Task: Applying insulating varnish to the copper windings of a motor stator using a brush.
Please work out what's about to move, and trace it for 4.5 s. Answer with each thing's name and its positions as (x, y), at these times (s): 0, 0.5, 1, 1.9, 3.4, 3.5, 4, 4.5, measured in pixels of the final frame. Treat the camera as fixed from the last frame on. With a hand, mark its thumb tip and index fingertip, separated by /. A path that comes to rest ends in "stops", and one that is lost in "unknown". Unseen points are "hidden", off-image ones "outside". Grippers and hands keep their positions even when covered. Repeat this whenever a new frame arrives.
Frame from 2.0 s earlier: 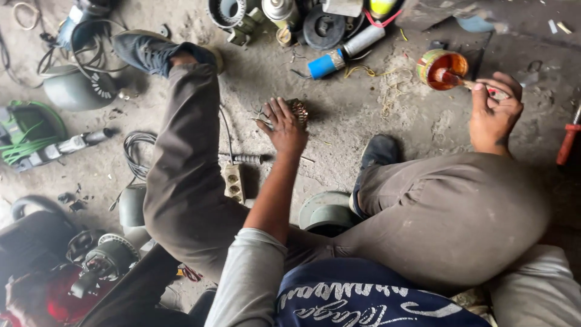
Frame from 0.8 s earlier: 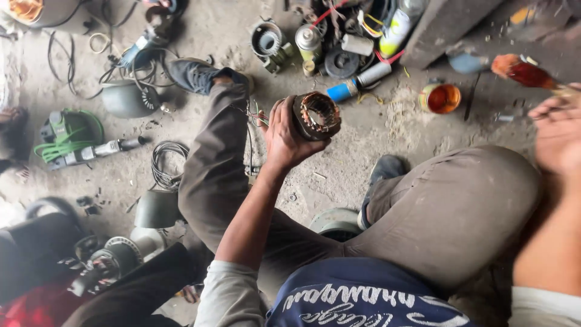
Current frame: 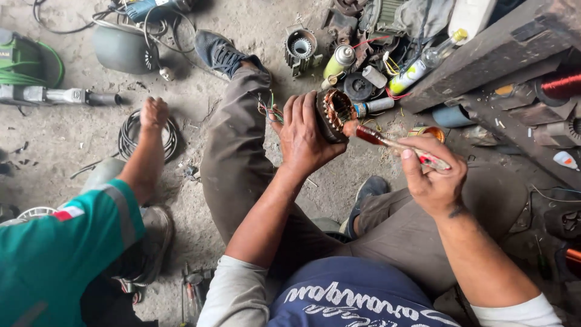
motor stator with copper windings: (333, 115) (331, 118) (341, 117) (343, 117) (357, 132) (360, 132) (357, 133) (360, 126)
paintbrush with red-tipped handle: (396, 145) (390, 127) (384, 126) (410, 147) (409, 141) (412, 142) (432, 141) (412, 131)
left hand: (351, 144)/(315, 93) (346, 142)/(313, 95) (348, 143)/(320, 92) (355, 149)/(323, 98) (369, 163)/(342, 107) (370, 163)/(343, 107) (365, 158)/(344, 109) (369, 153)/(346, 105)
right hand: (403, 148)/(398, 143) (399, 132)/(392, 126) (397, 133)/(394, 120) (428, 158)/(428, 142) (410, 150)/(404, 139) (413, 147)/(408, 138) (439, 141)/(432, 134) (409, 136)/(403, 127)

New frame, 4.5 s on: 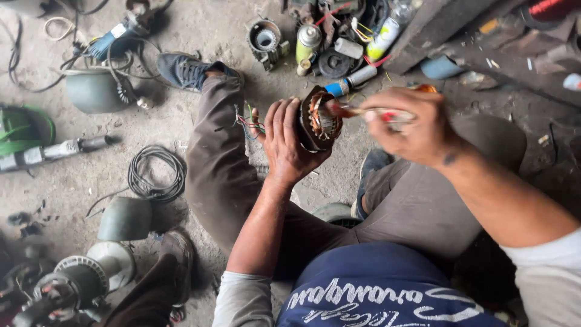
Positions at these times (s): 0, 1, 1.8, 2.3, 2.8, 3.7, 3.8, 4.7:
motor stator with copper windings: (319, 119) (316, 131) (306, 103) (301, 103) (335, 101) (331, 119) (332, 120) (338, 115)
paintbrush with red-tipped handle: (368, 113) (480, 83) (445, 86) (465, 92) (527, 55) (415, 128) (418, 122) (509, 88)
left hand: (336, 143)/(297, 102) (325, 151)/(304, 116) (313, 120)/(288, 92) (309, 121)/(288, 92) (355, 125)/(313, 82) (351, 143)/(308, 101) (352, 143)/(305, 103) (348, 121)/(329, 110)
right hand: (366, 118)/(358, 111) (487, 90)/(489, 80) (441, 88)/(444, 81) (475, 95)/(478, 91) (548, 85)/(527, 85) (422, 135)/(420, 123) (426, 130)/(422, 118) (516, 95)/(521, 86)

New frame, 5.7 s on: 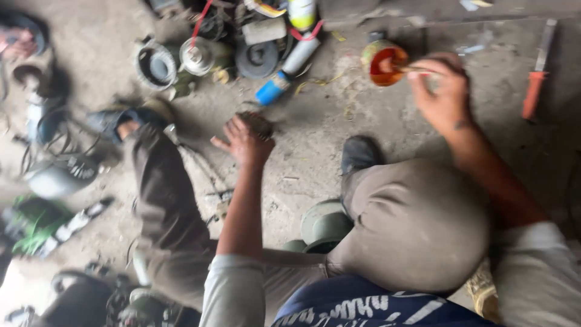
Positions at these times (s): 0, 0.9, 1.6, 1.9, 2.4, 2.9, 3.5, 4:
motor stator with copper windings: (255, 126) (237, 220) (235, 242) (237, 237) (246, 213) (271, 160) (258, 140) (255, 129)
paintbrush with red-tipped handle: (409, 69) (288, 220) (279, 242) (271, 246) (326, 192) (444, 84) (407, 68) (435, 65)
left hand: (266, 136)/(236, 117) (266, 241)/(203, 207) (254, 271)/(212, 221) (256, 265)/(217, 219) (244, 238)/(230, 197) (282, 171)/(263, 151) (257, 152)/(239, 138) (264, 142)/(239, 125)
right hand: (414, 76)/(415, 68) (310, 222)/(297, 215) (298, 245)/(286, 238) (289, 251)/(275, 241) (342, 197)/(331, 189) (460, 92)/(462, 79) (406, 70)/(411, 63) (447, 66)/(449, 60)

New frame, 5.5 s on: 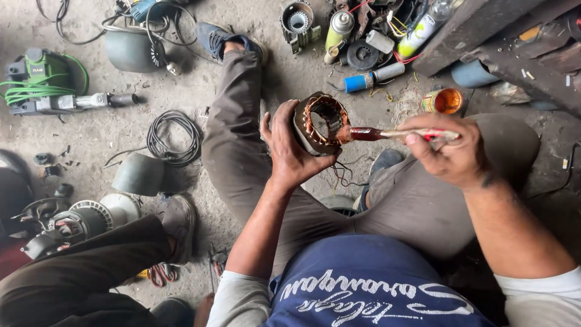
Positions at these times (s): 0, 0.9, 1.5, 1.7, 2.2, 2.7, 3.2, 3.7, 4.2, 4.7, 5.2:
motor stator with copper windings: (320, 124) (334, 130) (334, 127) (335, 126) (338, 119) (335, 117) (344, 104) (339, 101) (350, 112) (356, 126) (341, 132)
paintbrush with red-tipped handle: (396, 134) (395, 139) (369, 146) (394, 132) (543, 98) (488, 102) (474, 104) (500, 100) (565, 103) (418, 139) (407, 159)
left hand: (342, 151)/(299, 103) (350, 150)/(321, 108) (350, 146)/(319, 106) (352, 147)/(321, 105) (343, 143)/(327, 98) (343, 135)/(325, 102) (344, 115)/(332, 91) (343, 112)/(329, 86) (358, 136)/(337, 93) (371, 155)/(339, 105) (368, 156)/(323, 110)
right hand: (412, 134)/(403, 129) (399, 143)/(393, 134) (368, 149)/(360, 142) (398, 134)/(394, 128) (548, 110)/(553, 96) (486, 108)/(489, 100) (474, 108)/(478, 106) (506, 111)/(508, 102) outside (435, 145)/(427, 134) (410, 161)/(403, 154)

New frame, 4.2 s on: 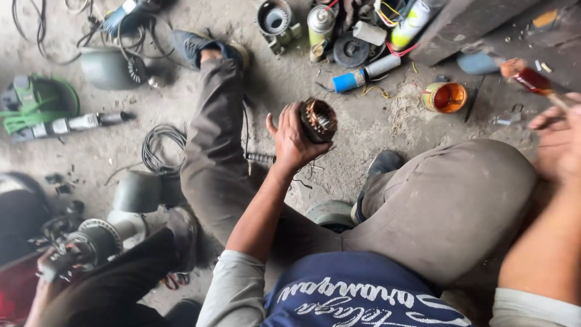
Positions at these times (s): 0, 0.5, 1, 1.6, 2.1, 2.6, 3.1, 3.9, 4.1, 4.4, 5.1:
motor stator with copper windings: (318, 121) (308, 143) (297, 148) (293, 159) (308, 171) (312, 169) (311, 167) (317, 139) (330, 135) (334, 124) (338, 109)
paintbrush with red-tipped handle: (554, 97) (366, 157) (348, 182) (368, 175) (355, 169) (364, 172) (337, 175) (518, 119) (500, 114) (481, 108) (493, 110)
left hand: (329, 145)/(302, 103) (327, 170)/(287, 124) (327, 171)/(275, 127) (315, 189)/(271, 137) (328, 206)/(290, 146) (331, 198)/(297, 145) (337, 195)/(298, 145) (325, 162)/(307, 121) (335, 158)/(322, 118) (338, 146)/(324, 105) (357, 128)/(318, 94)
right hand: (575, 111)/(573, 94) (383, 163)/(375, 151) (351, 184)/(344, 177) (371, 176)/(366, 170) (363, 172)/(350, 169) (371, 178)/(357, 173) (335, 175)/(325, 172) (523, 130)/(524, 116) (499, 124)/(506, 112) (480, 113)/(482, 108) (490, 115)/(497, 108)

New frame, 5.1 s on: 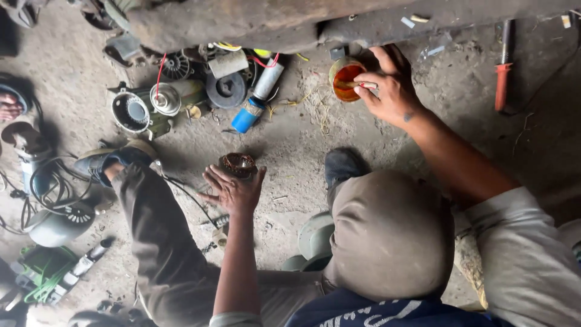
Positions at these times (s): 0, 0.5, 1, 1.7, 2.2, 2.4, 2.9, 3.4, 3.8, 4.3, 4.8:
motor stator with copper windings: (238, 166) (230, 167) (224, 222) (207, 287) (207, 309) (219, 314) (232, 300) (240, 293) (219, 232) (255, 170) (245, 159)
paintbrush with red-tipped handle: (358, 84) (363, 81) (384, 82) (239, 300) (249, 306) (241, 288) (255, 291) (256, 263) (399, 61) (381, 73) (374, 69)
left hand: (265, 169)/(211, 167) (250, 174)/(216, 167) (259, 236)/(193, 225) (244, 292)/(167, 300) (246, 313)/(164, 324) (259, 323)/(176, 326) (248, 301)/(199, 307) (261, 300)/(209, 300) (248, 241)/(193, 229) (273, 183)/(240, 163) (244, 171)/(207, 154)
right hand: (359, 89)/(359, 81) (367, 87)/(364, 77) (428, 84)/(407, 62) (250, 301)/(238, 296) (257, 303)/(248, 298) (249, 286)/(242, 280) (252, 282)/(251, 284) (254, 257)/(251, 253) (422, 60)/(419, 33) (387, 79)/(385, 69) (373, 73)/(376, 67)

